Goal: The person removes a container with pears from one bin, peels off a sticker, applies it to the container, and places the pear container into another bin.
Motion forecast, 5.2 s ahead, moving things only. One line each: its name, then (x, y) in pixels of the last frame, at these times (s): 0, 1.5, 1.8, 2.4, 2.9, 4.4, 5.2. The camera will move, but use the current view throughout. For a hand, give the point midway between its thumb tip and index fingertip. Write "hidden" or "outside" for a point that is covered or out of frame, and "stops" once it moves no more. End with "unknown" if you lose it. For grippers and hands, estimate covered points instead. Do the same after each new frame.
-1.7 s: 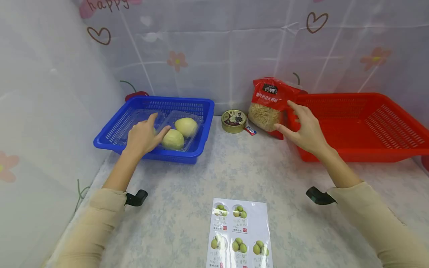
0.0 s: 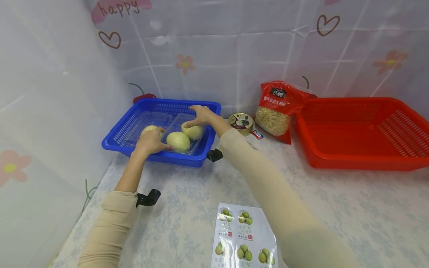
clear plastic container with two pears: (185, 135) (184, 137) (183, 136) (183, 131) (182, 116) (244, 116) (259, 151)
left hand: (170, 139) (168, 139) (167, 138) (165, 137) (165, 123) (218, 114) (237, 153)
right hand: (188, 116) (192, 118) (193, 121) (191, 115) (196, 99) (275, 113) (287, 152)

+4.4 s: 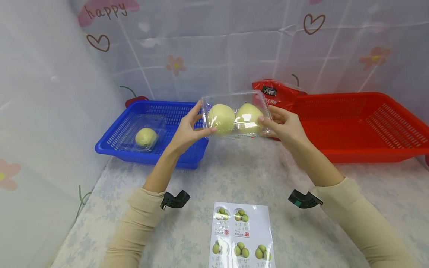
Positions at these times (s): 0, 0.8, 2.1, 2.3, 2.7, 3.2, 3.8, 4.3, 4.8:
clear plastic container with two pears: (235, 115) (251, 149) (249, 162) stops
white pear label sticker: (241, 223) (241, 223) (241, 223) (241, 223) (241, 223) (241, 223) (241, 226) (244, 219) (250, 184)
left hand: (209, 114) (230, 152) (235, 181) (240, 199) (239, 219) (239, 216) (234, 218) (235, 218) (241, 187)
right hand: (265, 112) (278, 149) (271, 181) (260, 200) (250, 213) (245, 213) (247, 217) (252, 212) (259, 181)

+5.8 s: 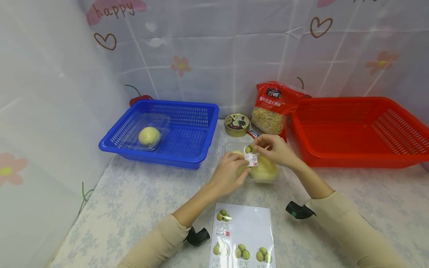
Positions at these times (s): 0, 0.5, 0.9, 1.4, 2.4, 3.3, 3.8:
left hand: (252, 167) (254, 172) (254, 175) (256, 178) (255, 173) (247, 163) (234, 159)
right hand: (255, 148) (255, 150) (255, 152) (250, 151) (257, 151) (268, 159) (279, 173)

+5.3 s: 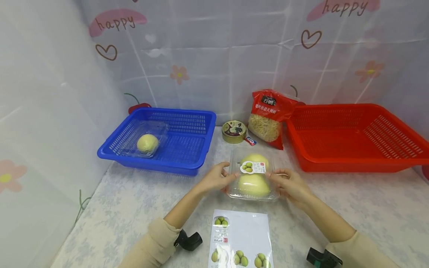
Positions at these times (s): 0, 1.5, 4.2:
clear plastic container with two pears: (253, 174) (328, 120) (324, 141)
white pear label sticker: (253, 167) (332, 113) (325, 135)
left hand: (236, 168) (311, 129) (283, 135)
right hand: (271, 174) (353, 113) unknown

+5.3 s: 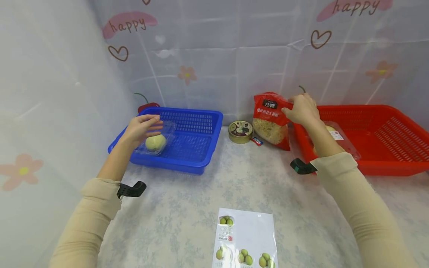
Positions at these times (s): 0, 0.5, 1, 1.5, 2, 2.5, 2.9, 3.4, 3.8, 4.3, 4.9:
clear plastic container with one pear: (154, 139) (154, 139) (154, 139) (154, 139) (154, 139) (160, 138) (173, 140) (178, 140) (179, 130) (182, 116) (195, 106)
left hand: (162, 117) (159, 116) (154, 120) (145, 126) (145, 130) (151, 135) (163, 137) (171, 140) (171, 130) (171, 115) (179, 111)
right hand: (288, 104) (299, 102) (283, 92) (248, 96) (216, 108) (199, 122) (194, 130) (185, 145) (188, 131) (195, 118) (209, 113)

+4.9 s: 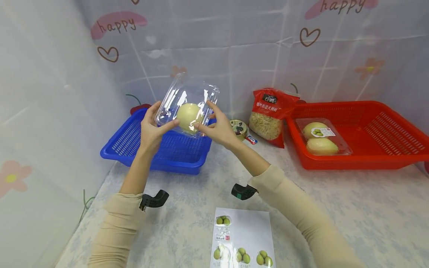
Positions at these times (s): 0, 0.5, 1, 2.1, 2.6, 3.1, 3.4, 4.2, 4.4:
clear plastic container with one pear: (188, 105) (201, 107) (218, 113) (246, 126) (249, 137) (251, 146) (251, 150) (253, 159) (253, 161)
left hand: (171, 112) (186, 117) (199, 121) (220, 128) (221, 131) (223, 136) (227, 140) (232, 153) (232, 155)
right hand: (202, 113) (220, 113) (245, 111) (274, 126) (277, 141) (275, 157) (275, 162) (277, 169) (275, 171)

